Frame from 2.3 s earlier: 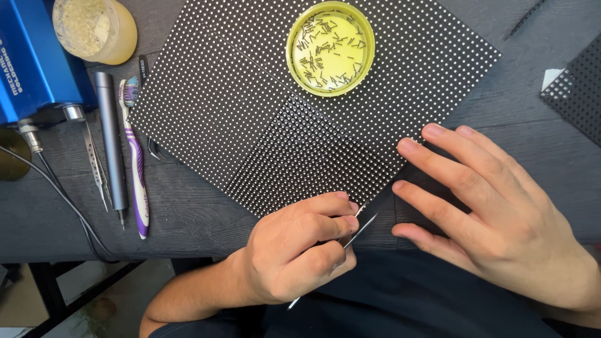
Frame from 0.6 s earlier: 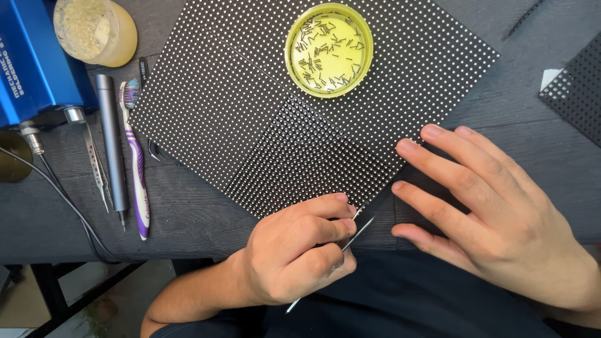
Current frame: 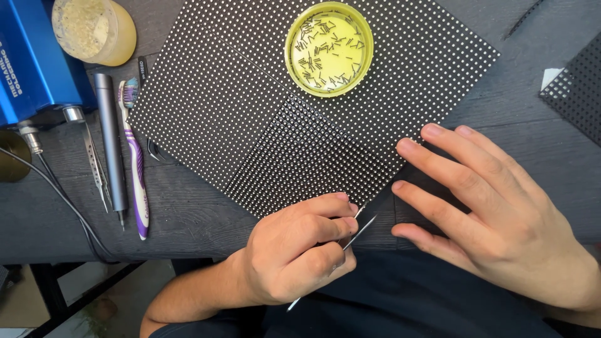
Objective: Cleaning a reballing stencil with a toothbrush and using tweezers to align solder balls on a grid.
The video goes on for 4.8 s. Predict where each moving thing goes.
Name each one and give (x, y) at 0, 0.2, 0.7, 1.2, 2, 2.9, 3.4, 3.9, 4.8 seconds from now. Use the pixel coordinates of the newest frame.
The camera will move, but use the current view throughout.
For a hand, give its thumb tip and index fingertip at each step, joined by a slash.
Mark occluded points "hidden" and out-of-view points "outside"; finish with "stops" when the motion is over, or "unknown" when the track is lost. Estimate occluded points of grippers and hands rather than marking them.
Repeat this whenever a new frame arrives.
curved-tip metal tweezers: (345, 248) (344, 247) (344, 249) (343, 249) (362, 278) (352, 253) stops
left hand: (357, 244)/(334, 251) (356, 244)/(333, 252) (357, 244)/(334, 253) (356, 244)/(333, 252) (363, 278)/(356, 283) (364, 254)/(343, 257) stops
right hand: (393, 230)/(398, 185) (393, 230)/(398, 185) (393, 228)/(398, 184) (393, 229)/(398, 186) (394, 237)/(393, 211) (402, 229)/(408, 198) stops

